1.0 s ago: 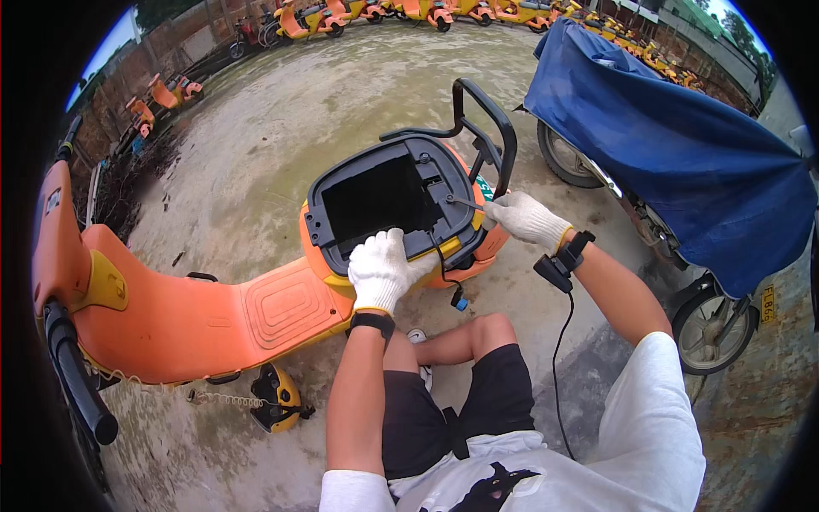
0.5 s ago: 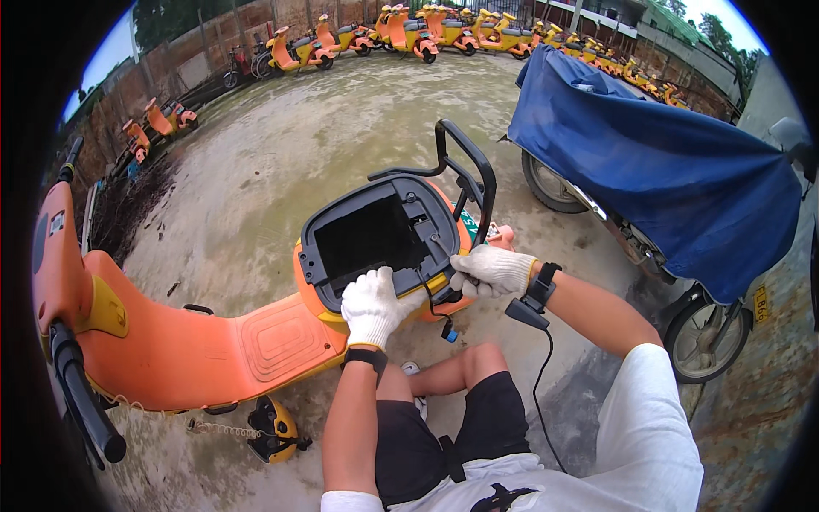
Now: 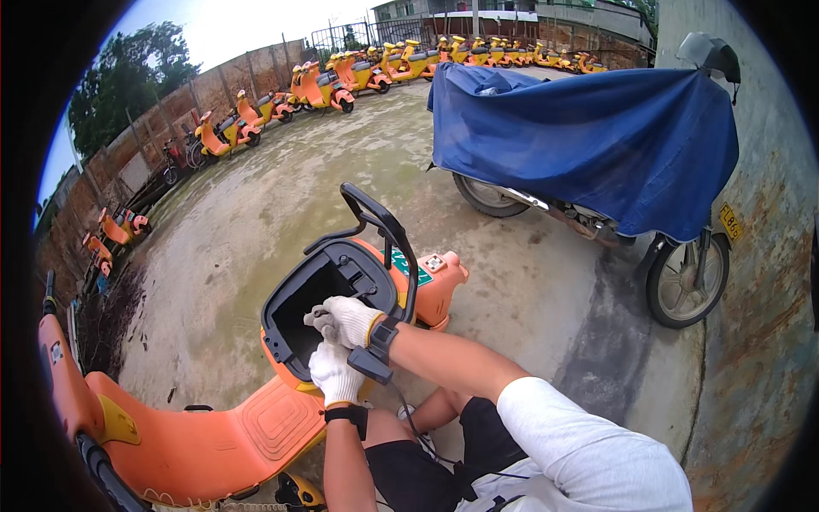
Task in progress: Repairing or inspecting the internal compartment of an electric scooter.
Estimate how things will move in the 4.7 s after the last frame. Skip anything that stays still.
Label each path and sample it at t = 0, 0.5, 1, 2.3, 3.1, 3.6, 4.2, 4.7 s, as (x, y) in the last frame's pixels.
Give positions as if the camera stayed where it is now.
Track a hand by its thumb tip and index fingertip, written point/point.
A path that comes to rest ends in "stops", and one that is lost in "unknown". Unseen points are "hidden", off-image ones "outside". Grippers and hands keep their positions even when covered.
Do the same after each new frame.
metal wrench: (320, 315) (349, 336) (310, 360) (320, 276) (332, 277) (328, 280) (293, 280) (336, 362)
left hand: (354, 350)/(337, 353) (344, 358)/(342, 347) (320, 365)/(332, 360) (327, 273)/(321, 297) (337, 283)/(346, 289) (327, 286)/(334, 298) (300, 269)/(302, 283) (339, 352)/(346, 345)
right hand: (322, 306)/(316, 310) (355, 361)/(361, 377) (369, 322)/(369, 317) (366, 300)/(366, 294) (364, 299)/(363, 287) (366, 296)/(364, 289) (367, 298)/(365, 292) (374, 314)/(371, 309)

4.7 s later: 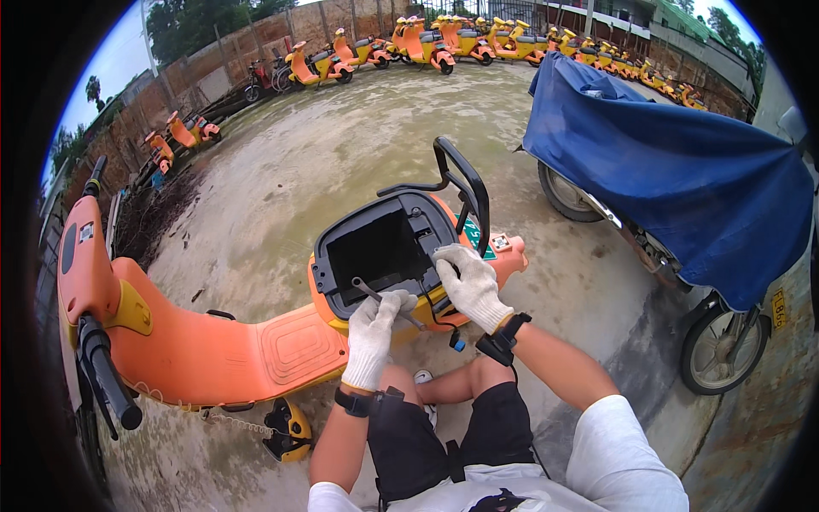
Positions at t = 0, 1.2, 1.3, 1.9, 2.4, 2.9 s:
metal wrench: (388, 303) (462, 249) (463, 255) (440, 272) (414, 257) (462, 252)
left hand: (395, 295)/(403, 290) (389, 280)/(380, 298) stops
right hand: (441, 269)/(439, 263) (463, 246)/(480, 268) (468, 253)/(485, 276) (432, 275)/(427, 297) (403, 265)/(393, 271) (469, 253)/(475, 272)

